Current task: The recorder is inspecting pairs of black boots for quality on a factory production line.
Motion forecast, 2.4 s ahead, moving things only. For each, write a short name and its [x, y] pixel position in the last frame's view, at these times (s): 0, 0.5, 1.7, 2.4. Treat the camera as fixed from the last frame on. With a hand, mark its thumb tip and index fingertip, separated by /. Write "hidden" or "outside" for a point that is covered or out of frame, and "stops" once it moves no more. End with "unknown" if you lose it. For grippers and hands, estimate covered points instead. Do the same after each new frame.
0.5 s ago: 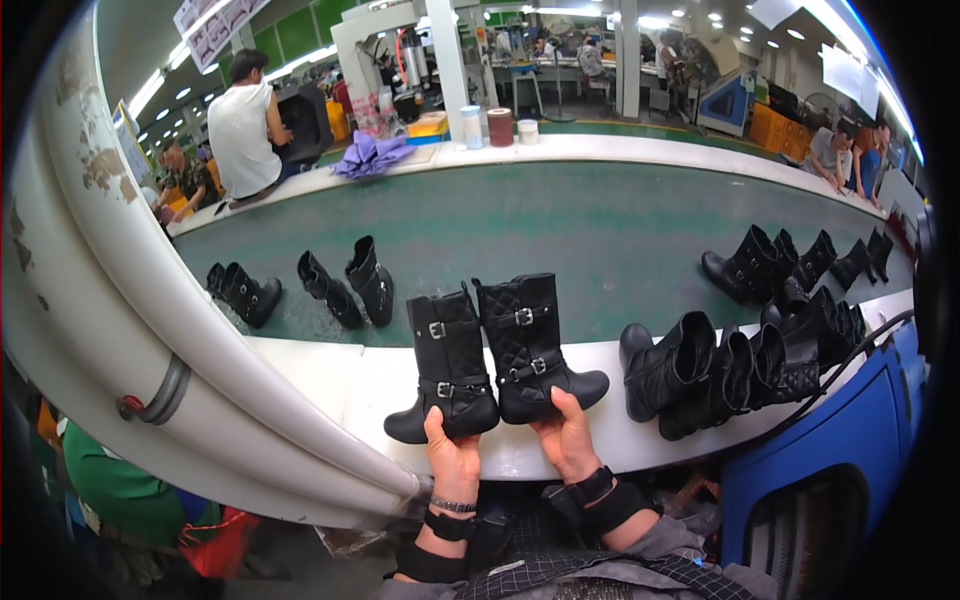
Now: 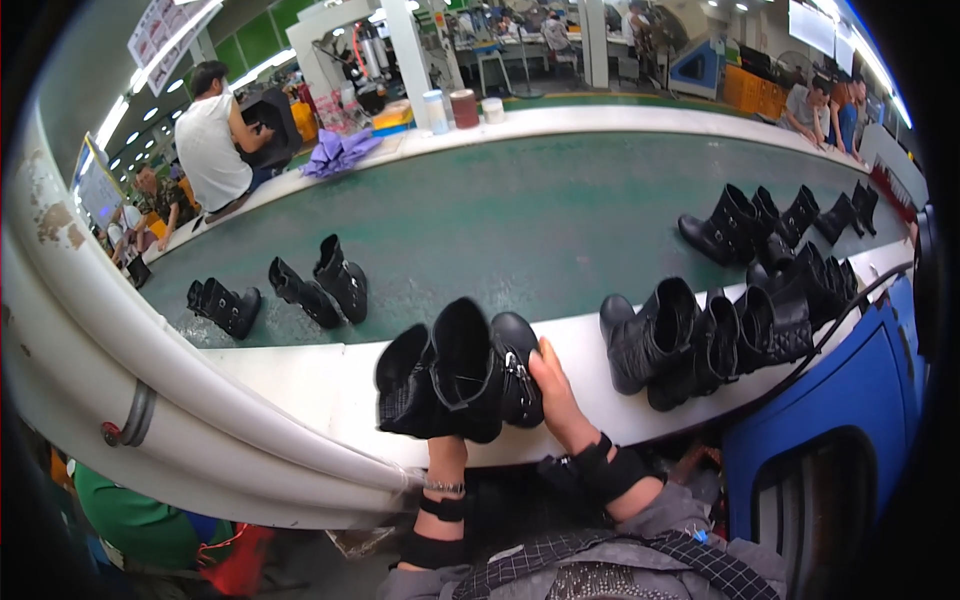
black buckled boot: [408, 387] [444, 366] [406, 284] [406, 284]
black buckled boot: [483, 369] [508, 368] [451, 259] [451, 259]
left hand: [453, 400]/[448, 378] [522, 405]/[464, 371] [456, 308]/[454, 309] [575, 329]/[575, 313]
right hand: [534, 360]/[524, 346] [521, 400]/[526, 364] [522, 403]/[517, 395] [530, 411]/[527, 409]

